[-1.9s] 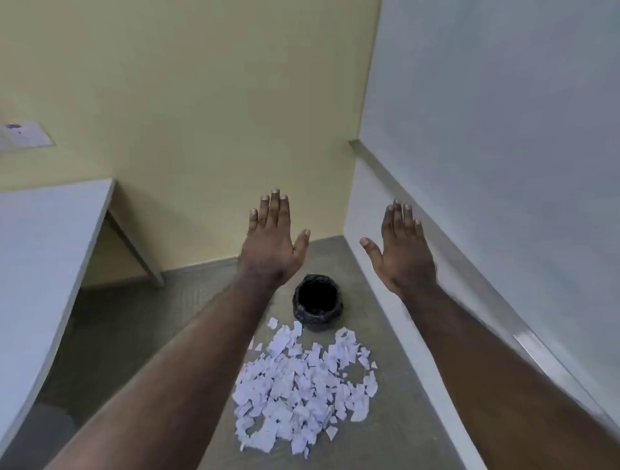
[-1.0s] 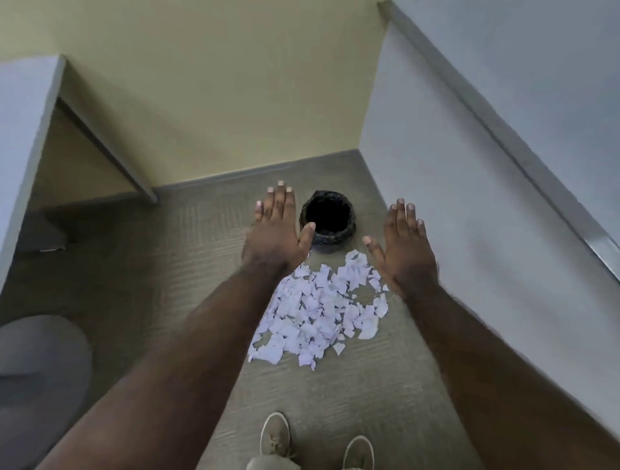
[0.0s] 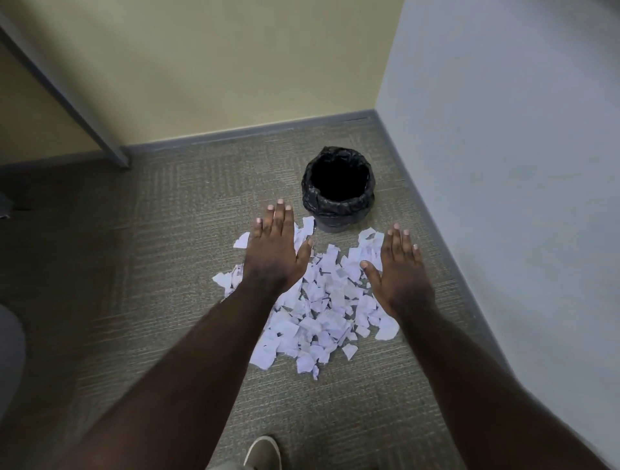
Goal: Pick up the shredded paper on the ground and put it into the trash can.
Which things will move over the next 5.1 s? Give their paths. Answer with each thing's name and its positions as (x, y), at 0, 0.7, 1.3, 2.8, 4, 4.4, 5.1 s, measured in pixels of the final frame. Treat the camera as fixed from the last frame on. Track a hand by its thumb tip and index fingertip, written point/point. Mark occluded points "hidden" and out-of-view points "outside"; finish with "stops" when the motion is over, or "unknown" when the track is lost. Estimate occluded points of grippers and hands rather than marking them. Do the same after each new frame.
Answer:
handful of torn white paper: hidden hidden (312, 301) (310, 303) (321, 250) (333, 197) (339, 173)
left hand: (308, 240)/(285, 206) (302, 268)/(288, 246) (281, 283)/(271, 262) (309, 315)/(296, 297) (322, 261)/(326, 258) (335, 211)/(339, 204) (344, 163)/(346, 165)
right hand: (366, 262)/(392, 230) (337, 280)/(356, 260) (345, 293)/(364, 279) (306, 322)/(324, 299) (316, 261)/(317, 252) (327, 209)/(320, 203) (333, 175)/(335, 168)

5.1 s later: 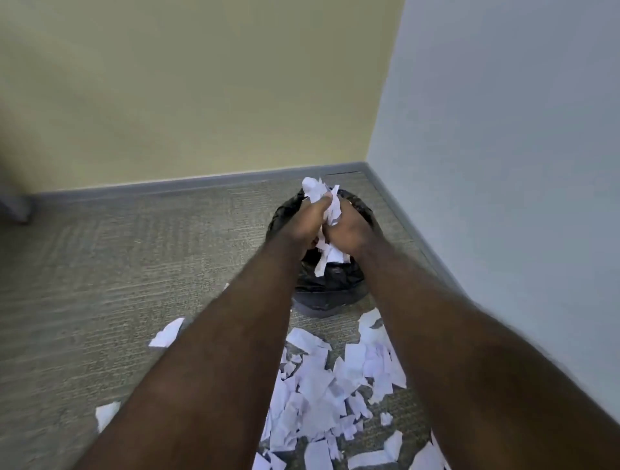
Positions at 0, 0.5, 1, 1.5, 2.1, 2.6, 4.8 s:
handful of torn white paper: (325, 213) (319, 255) (319, 255) hidden hidden hidden hidden
handful of torn white paper: hidden hidden (265, 402) (265, 402) (248, 409) (260, 409) (322, 244)
left hand: (334, 195)/(335, 204) (319, 203)/(327, 206) (222, 290)/(223, 273) (118, 454)/(100, 464) (209, 425)/(189, 409) (262, 409)/(264, 388) (319, 210)/(321, 226)
right hand: (314, 217)/(318, 209) (337, 226)/(335, 204) (417, 364)/(425, 349) (386, 426)/(405, 433) (289, 430)/(321, 380) (252, 433)/(259, 394) (333, 235)/(330, 209)

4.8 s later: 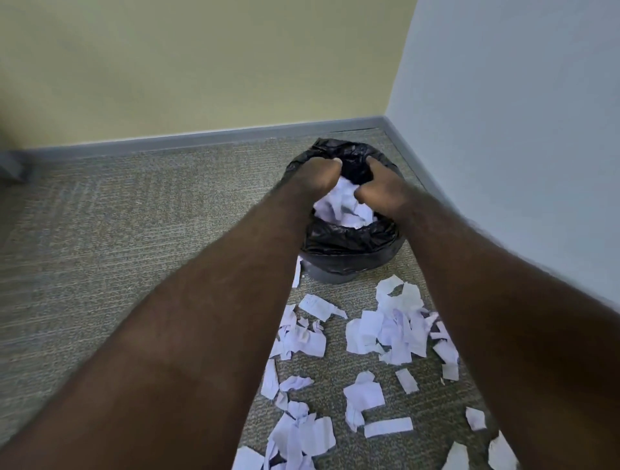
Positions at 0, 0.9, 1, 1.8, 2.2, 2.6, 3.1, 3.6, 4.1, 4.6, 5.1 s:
handful of torn white paper: hidden hidden hidden (311, 322) (306, 327) (310, 327) (317, 273) (338, 94) (369, 155) (344, 204) (344, 204)
left hand: (340, 161)/(341, 181) (188, 309)/(186, 296) (196, 318)/(194, 310) (293, 319)/(284, 298) (301, 332)/(296, 311) (309, 336)/(303, 311) (315, 289)/(308, 251) (334, 107)/(321, 62) (369, 172)/(375, 163) (351, 157)/(351, 153) (268, 173)/(269, 159)
right hand: (355, 192)/(352, 162) (412, 340)/(422, 336) (405, 338)/(419, 324) (309, 350)/(333, 306) (286, 366)/(310, 313) (299, 343)/(297, 316) (289, 312)/(298, 261) (295, 176)/(307, 86) (351, 191)/(349, 164) (373, 187)/(348, 173) (448, 207)/(439, 193)

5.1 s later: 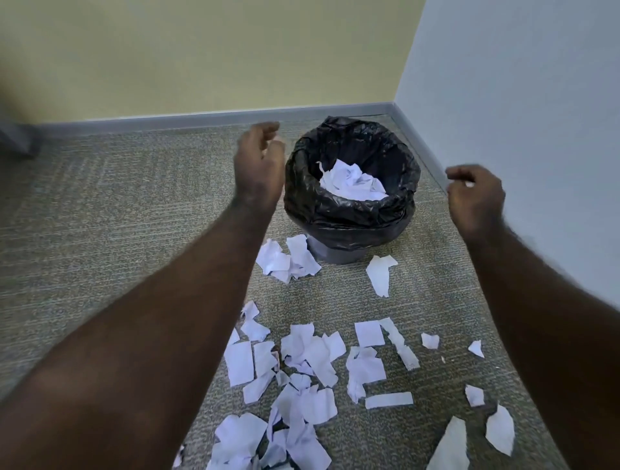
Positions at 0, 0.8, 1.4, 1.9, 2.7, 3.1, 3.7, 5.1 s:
handful of torn white paper: (289, 259) (289, 259) (290, 257) (311, 280) (323, 266) (355, 165) (357, 178) (354, 179)
left hand: (279, 143)/(280, 131) (257, 256)/(244, 239) (279, 261)/(273, 252) (300, 285)/(299, 271) (323, 273)/(329, 262) (356, 175)/(363, 162) (355, 142)/(358, 159) outside/(111, 463)
right hand: (457, 185)/(448, 171) (360, 291)/(382, 259) (336, 298)/(352, 269) (309, 301)/(319, 269) (320, 278)/(318, 242) (346, 192)/(350, 133) (348, 173)/(357, 144) (400, 435)/(429, 415)

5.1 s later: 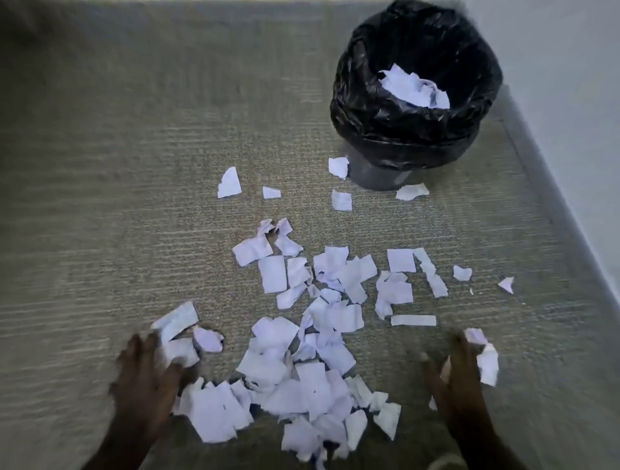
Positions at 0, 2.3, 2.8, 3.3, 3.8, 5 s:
handful of torn white paper: (286, 383) hidden hidden (434, 75) (428, 73) (396, 79)

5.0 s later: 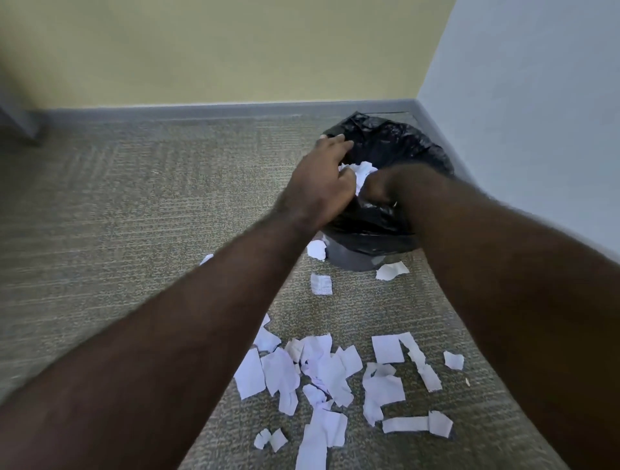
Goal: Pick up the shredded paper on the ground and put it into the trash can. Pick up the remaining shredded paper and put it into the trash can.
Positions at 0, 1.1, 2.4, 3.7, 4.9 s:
handful of torn white paper: (360, 176) (373, 187) (373, 187) hidden hidden
handful of torn white paper: (325, 368) (325, 368) (286, 368) (389, 147) (363, 201)
left hand: (346, 168)/(347, 139) (168, 422)/(150, 391) (290, 387)/(291, 355) (405, 143)/(404, 167) (236, 300)/(241, 274)
right hand: (354, 198)/(354, 195) (375, 376)/(406, 352) (275, 391)/(273, 364) (391, 174)/(375, 186) outside/(341, 442)

